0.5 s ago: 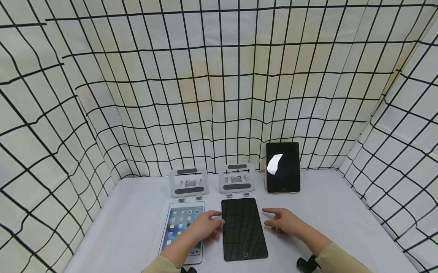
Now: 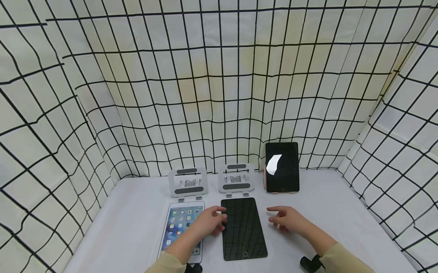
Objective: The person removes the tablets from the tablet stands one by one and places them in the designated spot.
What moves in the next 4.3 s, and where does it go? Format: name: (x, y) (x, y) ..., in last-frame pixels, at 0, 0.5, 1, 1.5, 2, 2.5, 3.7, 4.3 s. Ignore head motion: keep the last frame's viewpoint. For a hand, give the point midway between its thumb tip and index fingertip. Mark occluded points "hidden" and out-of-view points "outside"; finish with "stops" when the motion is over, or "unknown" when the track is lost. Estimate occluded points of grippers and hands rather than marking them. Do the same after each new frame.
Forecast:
left hand: (218, 212) (225, 207) (231, 202) (235, 197) (240, 193) (248, 187) (257, 169) (260, 166)
right hand: (258, 214) (264, 207) (272, 200) (279, 192) (286, 187) (289, 182) (290, 170) (287, 165)

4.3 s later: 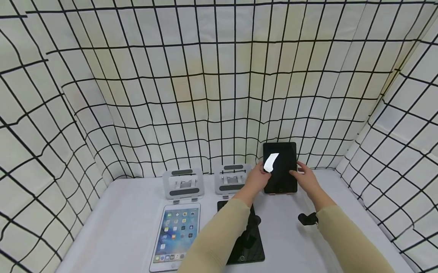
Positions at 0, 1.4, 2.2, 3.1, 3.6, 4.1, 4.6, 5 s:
black tablet: (280, 168) (281, 168) (282, 169) (282, 168) (282, 172) (283, 182) (285, 192) (286, 202)
left hand: (258, 167) (256, 169) (255, 164) (255, 164) (255, 168) (256, 177) (257, 186) (258, 195)
right hand: (285, 165) (288, 167) (291, 166) (292, 164) (292, 167) (293, 175) (294, 185) (295, 194)

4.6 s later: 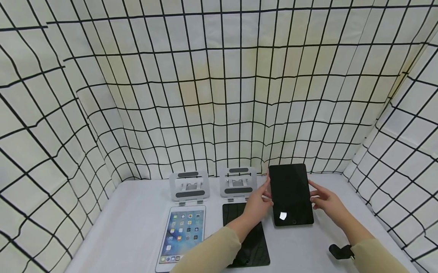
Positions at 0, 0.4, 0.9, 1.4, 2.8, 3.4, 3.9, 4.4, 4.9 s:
black tablet: (291, 195) (292, 205) (295, 213) (300, 222) (304, 227) stops
left hand: (263, 189) (264, 198) (265, 207) (268, 214) (272, 221) stops
right hand: (300, 188) (301, 197) (303, 206) (307, 213) (310, 220) stops

